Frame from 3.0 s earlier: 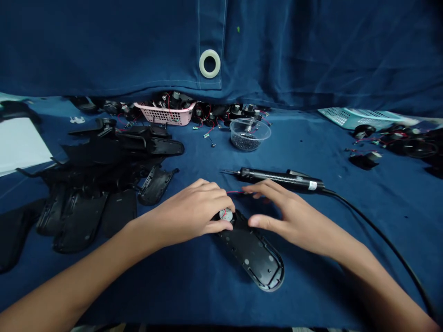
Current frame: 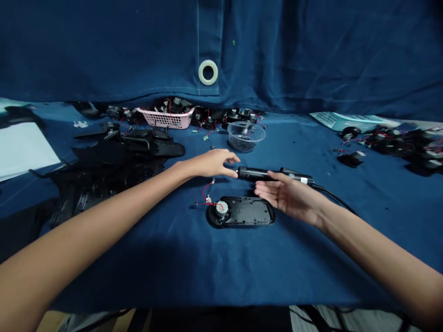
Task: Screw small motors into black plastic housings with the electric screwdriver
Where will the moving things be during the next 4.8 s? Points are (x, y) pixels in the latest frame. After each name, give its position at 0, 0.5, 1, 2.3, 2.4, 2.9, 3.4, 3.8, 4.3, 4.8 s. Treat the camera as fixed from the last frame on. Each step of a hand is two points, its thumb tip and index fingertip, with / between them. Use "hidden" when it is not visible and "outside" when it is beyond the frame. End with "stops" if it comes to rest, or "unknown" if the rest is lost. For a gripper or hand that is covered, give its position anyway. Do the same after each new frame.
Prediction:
black electric screwdriver: (273, 175) (286, 164) (325, 147) (296, 139) (285, 137) (269, 125) (261, 113) (266, 112) (259, 108) (276, 125)
left hand: (238, 174)/(239, 163) (259, 170)/(258, 160) (228, 231)/(229, 195) (228, 226)/(229, 197) (228, 227)/(228, 198) (232, 227)/(229, 195) (210, 206)/(206, 200) (191, 198)/(203, 183) (225, 229)/(222, 190) (238, 229)/(232, 198)
right hand: (266, 173)/(259, 181) (282, 151)/(276, 155) (301, 146)/(301, 153) (250, 166)/(259, 162) (240, 172)/(251, 163) (226, 173)/(231, 155) (221, 168)/(229, 153) (223, 166)/(233, 156) (223, 163)/(230, 158) (239, 162)/(233, 157)

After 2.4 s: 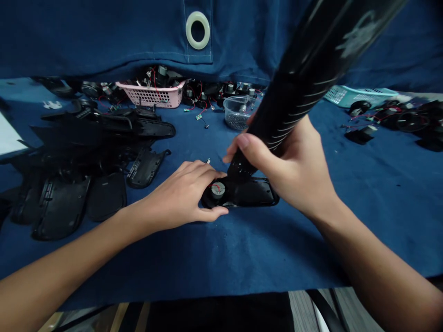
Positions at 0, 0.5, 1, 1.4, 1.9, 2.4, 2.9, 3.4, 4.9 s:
black electric screwdriver: (301, 83) (288, 45) (274, 21) (285, 13) (272, 11) hidden hidden hidden hidden
left hand: (225, 211)/(224, 179) (228, 211)/(225, 176) (203, 190)/(199, 184) (181, 181)/(195, 165) (220, 213)/(216, 170) (235, 213)/(228, 179) (236, 213)/(226, 176) stops
right hand: (237, 139)/(251, 127) (217, 135)/(223, 109) (209, 132)/(221, 110) (211, 126)/(226, 114) (211, 124)/(223, 118) (233, 101)/(227, 114) unknown

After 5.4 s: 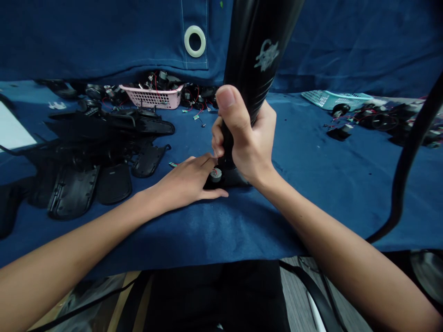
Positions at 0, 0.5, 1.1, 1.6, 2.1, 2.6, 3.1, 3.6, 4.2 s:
black electric screwdriver: (255, 55) (256, 56) (257, 61) (261, 63) (257, 64) (254, 60) stops
right hand: (216, 84)/(214, 113) (219, 86)/(223, 120) (223, 94)/(217, 113) (226, 85)/(238, 89) (209, 78)/(221, 112) (203, 81)/(222, 110) (204, 77)/(222, 109) (204, 75)/(227, 115) (204, 74)/(223, 115)

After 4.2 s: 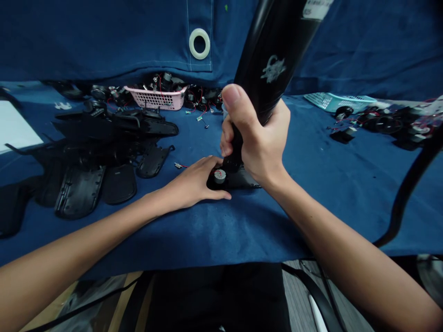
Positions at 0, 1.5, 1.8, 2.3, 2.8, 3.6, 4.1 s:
black electric screwdriver: (267, 66) (300, 112) (278, 141) (272, 147) stops
black plastic housing with fitted motor: (235, 179) (240, 180) (236, 177) (231, 146) (226, 155) (301, 89) hidden
left hand: (233, 196)/(226, 168) (227, 198)/(232, 169) (216, 186)/(226, 159) (210, 144)/(207, 138) (210, 158)/(206, 143) (203, 148)/(208, 140) (201, 149)/(206, 148)
right hand: (216, 79)/(231, 118) (262, 134)/(261, 141) (260, 142)/(263, 160) (254, 160)/(247, 137) (243, 165)/(234, 153) (308, 83)/(311, 80) (257, 98)/(259, 96)

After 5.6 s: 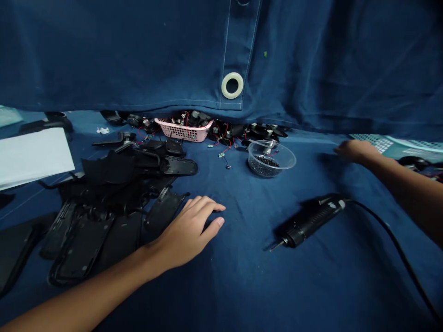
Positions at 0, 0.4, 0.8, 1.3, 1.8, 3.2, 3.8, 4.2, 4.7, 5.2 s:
small round motor with red wires: hidden (431, 217) outside (275, 309) (274, 311) (283, 317) (284, 329) (274, 287) stops
left hand: (220, 218)/(226, 211) (221, 222)/(225, 214) (188, 202)/(183, 186) (250, 282)/(251, 244) (262, 325)/(275, 297) outside/(307, 289) (307, 309)/(292, 238) (270, 159)/(276, 156) (264, 168)/(262, 163) (273, 160)/(266, 158)

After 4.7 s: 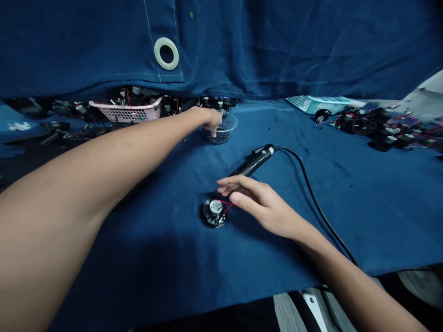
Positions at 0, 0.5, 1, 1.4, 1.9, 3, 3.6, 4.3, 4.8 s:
black plastic housing: (124, 190) (124, 190) (124, 190) (124, 190) (124, 190) (167, 213) (188, 215) stops
left hand: (215, 136)/(213, 131) (221, 126)/(216, 126) (216, 109)/(225, 104) (195, 185)/(198, 186) (189, 193)/(197, 192) (183, 225)/(195, 190) (198, 235)/(203, 213) (196, 232)/(204, 211) (197, 231)/(206, 213)
right hand: (230, 196)/(218, 184) (233, 189)/(222, 185) (224, 206)/(218, 191) (215, 221)/(213, 206) (217, 216)/(214, 206) (219, 208)/(215, 202) (216, 217)/(211, 204) stops

